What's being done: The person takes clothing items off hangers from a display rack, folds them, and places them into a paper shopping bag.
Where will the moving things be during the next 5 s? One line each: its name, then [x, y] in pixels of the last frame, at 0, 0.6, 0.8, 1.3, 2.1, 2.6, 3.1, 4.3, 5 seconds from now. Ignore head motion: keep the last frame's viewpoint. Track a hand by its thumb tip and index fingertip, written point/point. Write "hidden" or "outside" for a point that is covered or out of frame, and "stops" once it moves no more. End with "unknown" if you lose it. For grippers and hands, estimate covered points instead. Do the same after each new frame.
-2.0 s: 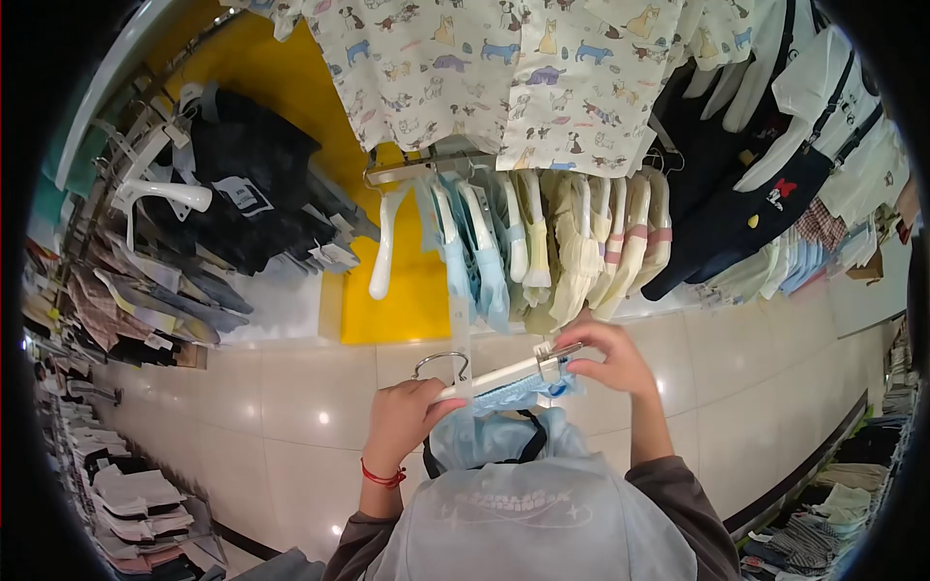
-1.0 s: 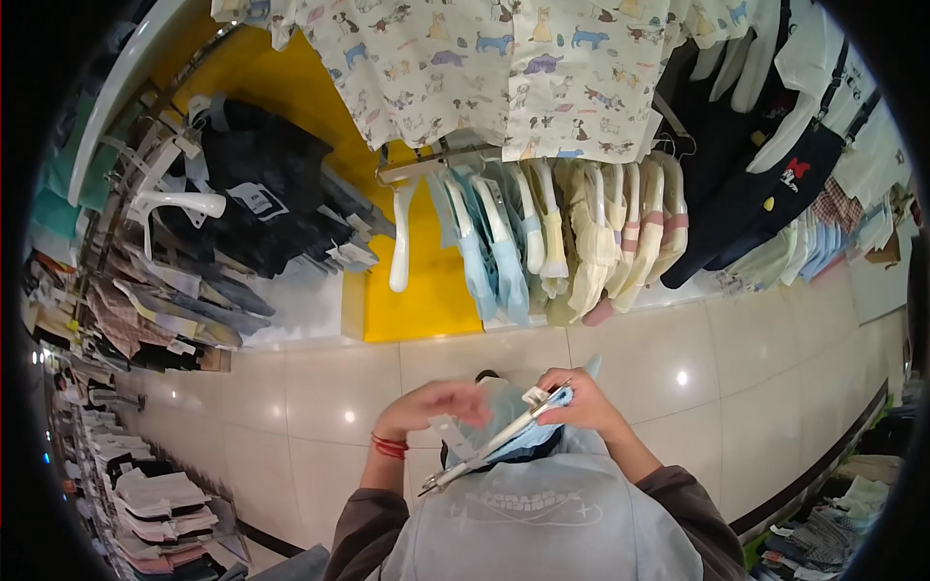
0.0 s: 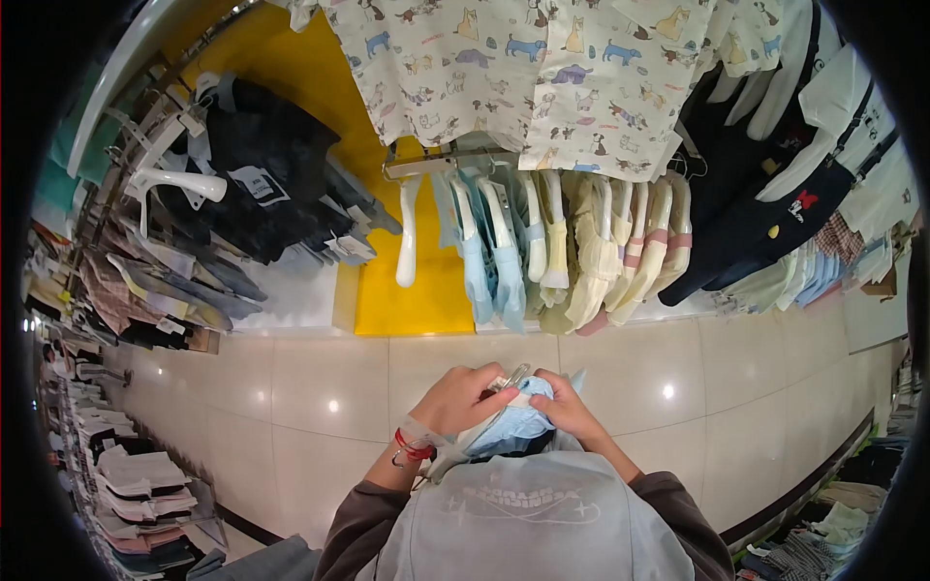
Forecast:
light blue shorts: [516, 421] [513, 412] [509, 417] [484, 445] [520, 426] [524, 431] [586, 430] [512, 387] [501, 373]
white clip hanger: [468, 431] [443, 410] [419, 394] [474, 405] [510, 383] [494, 343] [526, 402] [406, 245] [422, 203]
left hand: [511, 395]/[496, 391] [454, 369]/[445, 371] [405, 336]/[416, 340] [452, 382]/[461, 386] [472, 432]/[446, 421] [447, 404]/[427, 397] [462, 419]/[449, 396] [403, 263]/[397, 245] [428, 210]/[420, 201]
right hand: [525, 400]/[526, 396] [543, 370]/[529, 370] [539, 380]/[529, 372] [468, 411]/[462, 404] [520, 379]/[510, 376] [525, 397]/[518, 379] [605, 412]/[586, 376] [497, 379]/[518, 345] [482, 360]/[503, 336]

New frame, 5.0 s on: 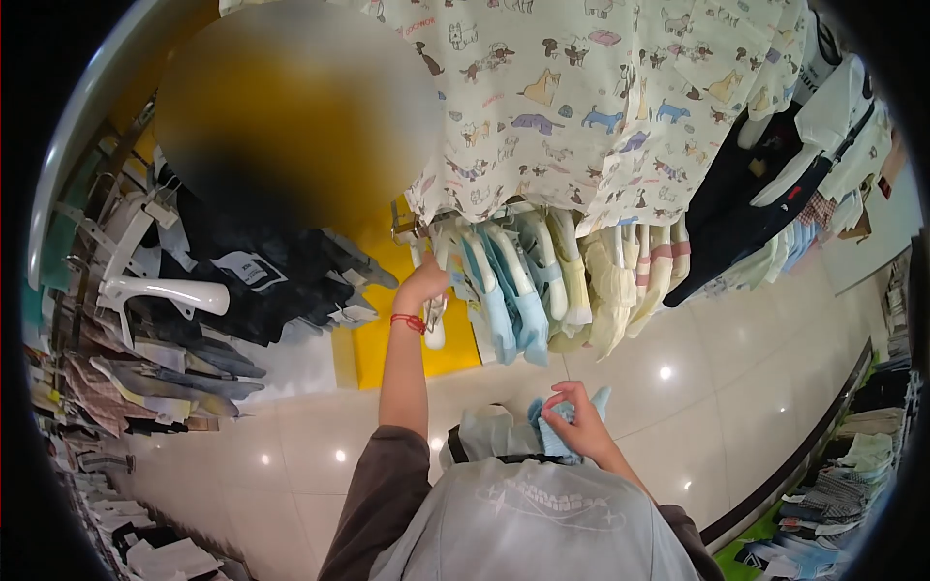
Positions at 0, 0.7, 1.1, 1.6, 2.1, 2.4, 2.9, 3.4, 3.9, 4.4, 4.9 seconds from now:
light blue shorts: [564, 424] [552, 390] [626, 382] [728, 394] [782, 389] [807, 349] [842, 310] [863, 310] [875, 311] [870, 301] [878, 304]
left hand: [448, 272]/[433, 261] [483, 343]/[467, 287] [558, 363]/[569, 351] [686, 366]/[679, 363] [781, 380]/[770, 379] [799, 365]/[795, 345] [833, 303]/[842, 297] [863, 308]/[862, 287] [874, 305]/[873, 295] [871, 291]/[867, 291] [875, 300]/[876, 295]
right hand: [544, 416]/[557, 389] [587, 378]/[589, 373] [731, 368]/[723, 378] [779, 383]/[778, 396] [786, 391]/[787, 394] [809, 370]/[812, 352] [845, 325]/[855, 323] [864, 313]/[869, 315] [874, 317]/[874, 315] [877, 307]/[876, 305] [880, 313]/[882, 311]

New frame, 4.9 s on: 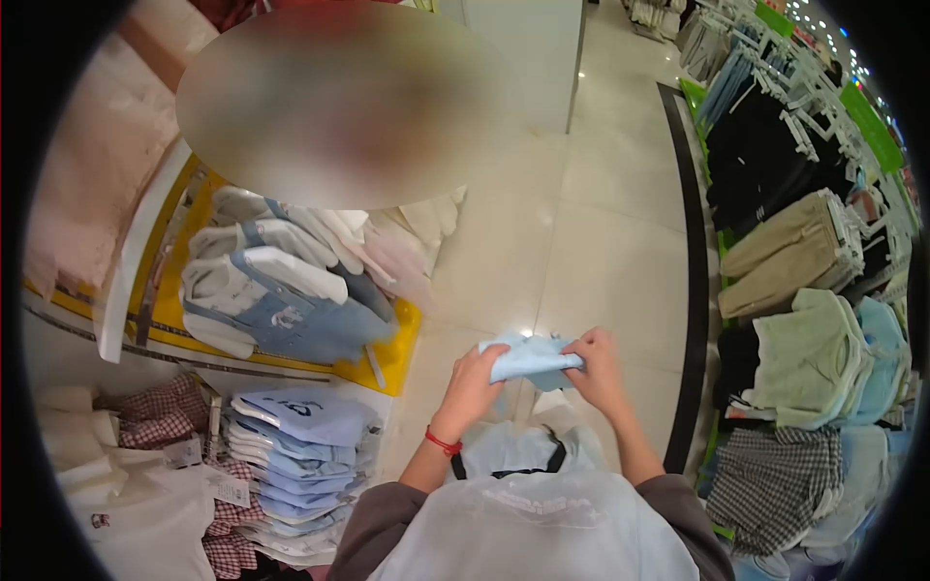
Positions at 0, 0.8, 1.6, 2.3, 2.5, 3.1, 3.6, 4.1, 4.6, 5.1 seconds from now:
light blue shorts: [533, 362] [525, 222] [445, 110] [427, 66] [421, 63] [417, 55] [425, 67] [426, 76] [426, 91] [446, 109]
left hand: [507, 380]/[506, 347] [512, 233]/[479, 202] [435, 106]/[425, 87] [407, 79]/[395, 75] [409, 71]/[396, 65] [408, 72]/[383, 72] [416, 85]/[414, 92] [415, 89]/[406, 93] [411, 108]/[390, 104] [410, 112]/[400, 109]
right hand: [569, 362]/[571, 347] [540, 177]/[543, 180] [481, 113]/[468, 101] [436, 53]/[428, 47] [438, 51]/[433, 53] [438, 43]/[430, 43] [443, 40]/[434, 37] [439, 56]/[432, 65] [413, 87]/[414, 90] [411, 98]/[419, 108]

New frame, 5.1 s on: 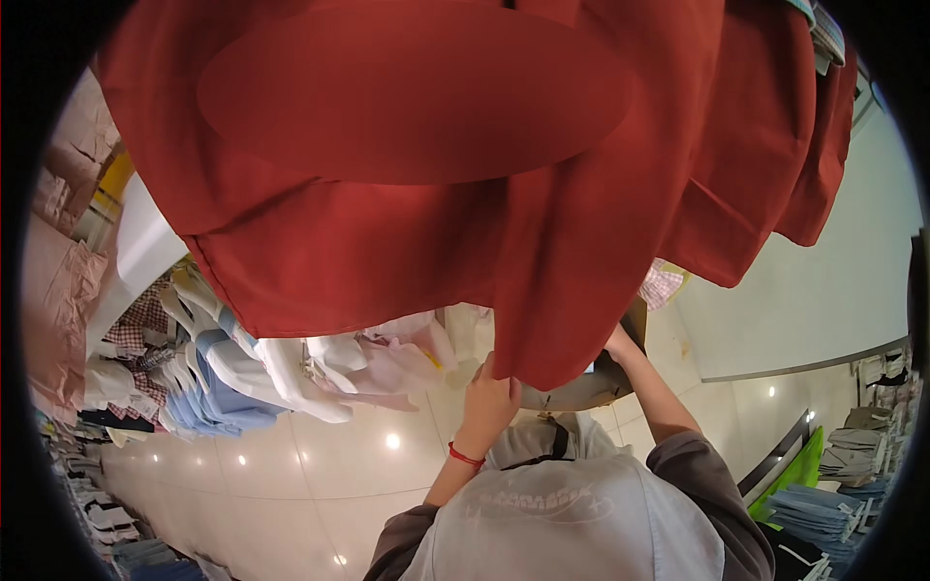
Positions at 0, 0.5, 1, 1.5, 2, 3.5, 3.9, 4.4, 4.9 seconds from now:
light blue shorts: [590, 366] [573, 363] [570, 357] [590, 354] [560, 360] stops
denim overalls and white shirt set on hanger: [240, 370] [240, 370] [240, 370] [240, 370] [240, 370] [234, 348] [263, 357] [285, 365] [300, 385]
left hand: [515, 381]/[513, 359] [525, 376]/[532, 348] [524, 375]/[530, 347] [518, 382]/[515, 350] [295, 383]/[248, 378] [218, 360]/[213, 350] [267, 393]/[272, 377] [280, 429]/[281, 417] [314, 443]/[311, 435]
right hand: [579, 308]/[581, 314] [568, 337]/[580, 311] [584, 320]/[589, 304] [549, 366]/[543, 334] [527, 426]/[509, 393] [259, 359]/[261, 354] [311, 389]/[317, 371] [353, 404]/[359, 394] [335, 439]/[349, 410]

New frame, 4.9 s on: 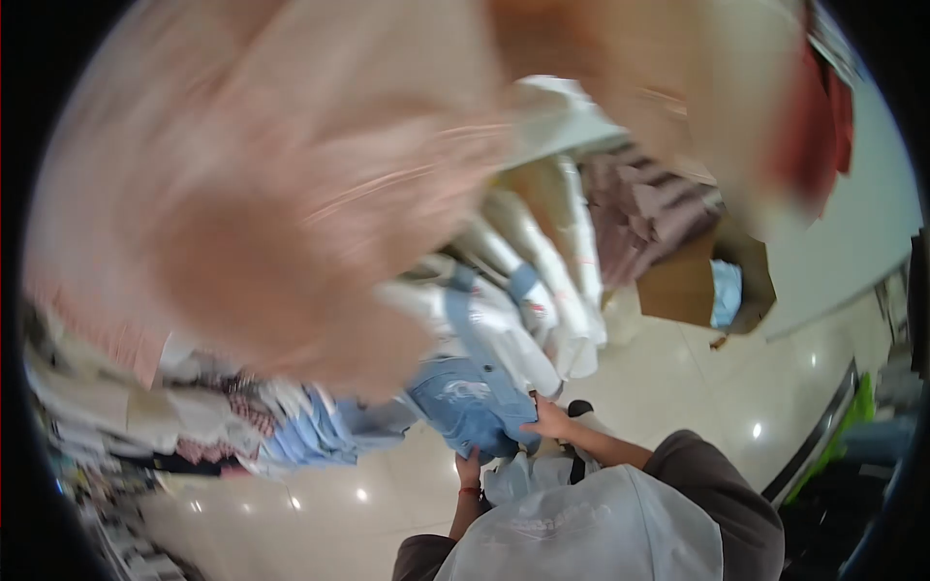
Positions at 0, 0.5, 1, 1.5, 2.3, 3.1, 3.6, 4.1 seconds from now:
light blue shorts: [725, 292] [725, 292] [725, 292] [722, 289] [797, 256] [715, 370] [537, 577] outside
denim overalls and white shirt set on hanger: [468, 378] [417, 354] stops
left hand: [478, 443]/[468, 438] [463, 427]/[450, 422] [591, 407]/[583, 400] [607, 403]/[602, 400] [692, 356]/[686, 342] [628, 427]/[628, 400] [482, 561]/[492, 534] outside/[369, 565]
right hand: [520, 426]/[530, 391] [738, 320]/[721, 307] [698, 288]/[696, 258] [700, 292]/[692, 273] [802, 249]/[787, 239] [703, 325]/[684, 314] [523, 552]/[497, 543] [345, 557]/[331, 553]

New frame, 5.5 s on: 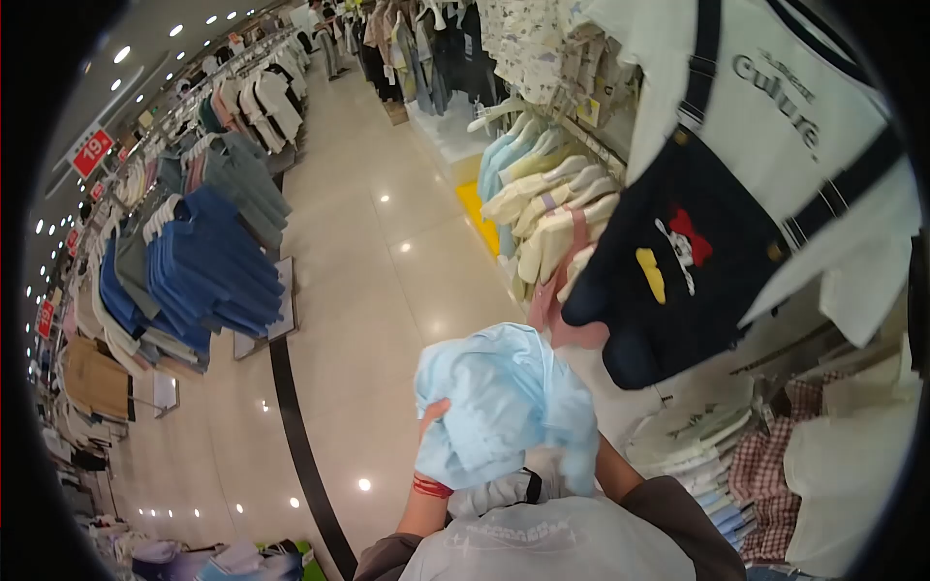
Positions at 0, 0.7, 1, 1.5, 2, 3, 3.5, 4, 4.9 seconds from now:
light blue shorts: [501, 404] [382, 186] [381, 151] [428, 134] [416, 119] [432, 115] [424, 110] [422, 97] [397, 104]
white clip hanger: [501, 119] [501, 119] [501, 119] [501, 119] [501, 119] [511, 117] [498, 111] [407, 120] [412, 115]
left hand: [445, 404]/[474, 389] [373, 181]/[385, 185] [380, 144]/[384, 148] [404, 125]/[418, 131] [413, 122]/[419, 105] [417, 118]/[425, 115] [415, 111]/[420, 109] [414, 100]/[418, 98] [397, 103]/[406, 105]
right hand: [549, 389]/[541, 386] [404, 197]/[404, 169] [398, 152]/[407, 138] [469, 126]/[475, 132] [426, 120]/[434, 129] [502, 114]/[514, 116] [480, 113]/[493, 113] [408, 115]/[412, 113] [411, 109]/[409, 119]

